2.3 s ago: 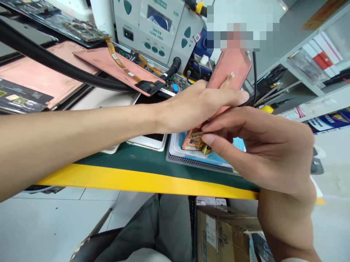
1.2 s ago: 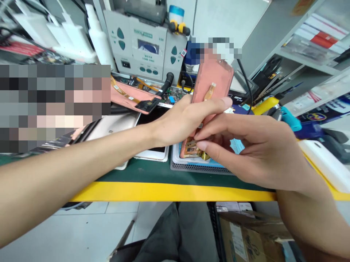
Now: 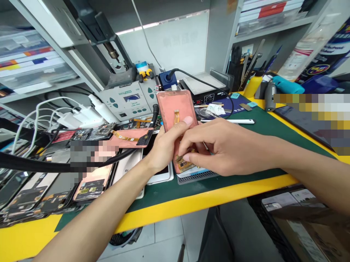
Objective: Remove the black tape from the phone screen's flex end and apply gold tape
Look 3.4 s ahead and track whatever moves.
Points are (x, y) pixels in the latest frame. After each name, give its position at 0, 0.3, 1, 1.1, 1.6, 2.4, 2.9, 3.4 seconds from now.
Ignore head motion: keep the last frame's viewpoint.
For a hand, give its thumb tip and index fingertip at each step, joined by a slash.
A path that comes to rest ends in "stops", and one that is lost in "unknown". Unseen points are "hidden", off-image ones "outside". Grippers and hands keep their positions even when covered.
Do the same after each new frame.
left hand: (193, 116)/(193, 139) (194, 115)/(193, 139) (192, 117)/(192, 142) (192, 116)/(193, 140) (192, 117)/(195, 132) (185, 118)/(184, 139) (186, 117)/(186, 138) (188, 121)/(185, 143)

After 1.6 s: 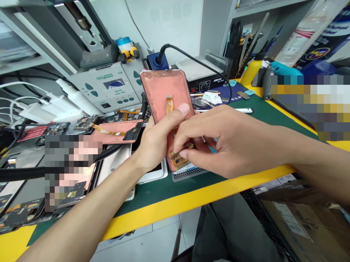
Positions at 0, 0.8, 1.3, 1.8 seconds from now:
left hand: (188, 104)/(192, 122) (179, 106)/(179, 132) (181, 105)/(181, 130) (182, 110)/(180, 137)

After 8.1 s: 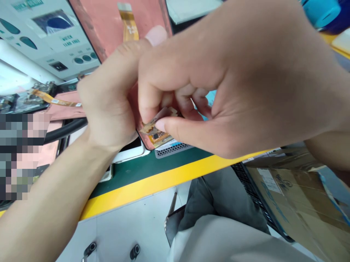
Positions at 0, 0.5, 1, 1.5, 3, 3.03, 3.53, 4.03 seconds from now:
copper-backed phone screen with flex cable: (137, 62) (139, 55) (118, 55) (114, 53) (118, 54) (119, 54) (126, 57) (129, 61)
razor blade: (155, 122) (151, 121) hidden hidden hidden hidden (149, 19) (148, 24)
left hand: (156, 75)/(155, 71) (141, 35)/(153, 46) unknown

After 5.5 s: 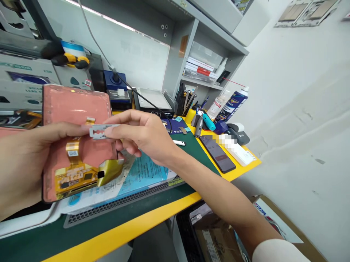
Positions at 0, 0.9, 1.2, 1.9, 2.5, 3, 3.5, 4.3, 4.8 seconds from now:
razor blade: (100, 132) (95, 134) (80, 149) (70, 174) (67, 178) stops
right hand: (99, 132)/(108, 129) (95, 136)/(102, 131) (89, 147)/(79, 146) (84, 166)/(72, 172) (86, 168)/(72, 174) (89, 169)/(72, 175) (90, 169)/(73, 175) (90, 169)/(71, 176) (88, 171)/(71, 176)

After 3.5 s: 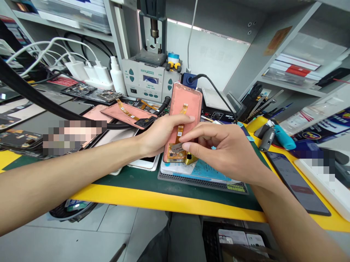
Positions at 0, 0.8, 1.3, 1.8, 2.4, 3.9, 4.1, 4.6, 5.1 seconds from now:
left hand: (196, 119)/(198, 130) (197, 119)/(199, 131) (197, 120)/(199, 133) (196, 121)/(197, 133) (198, 122)/(199, 133) (199, 124)/(192, 136) (200, 125)/(192, 137) (197, 124)/(186, 135) (199, 124)/(190, 139)

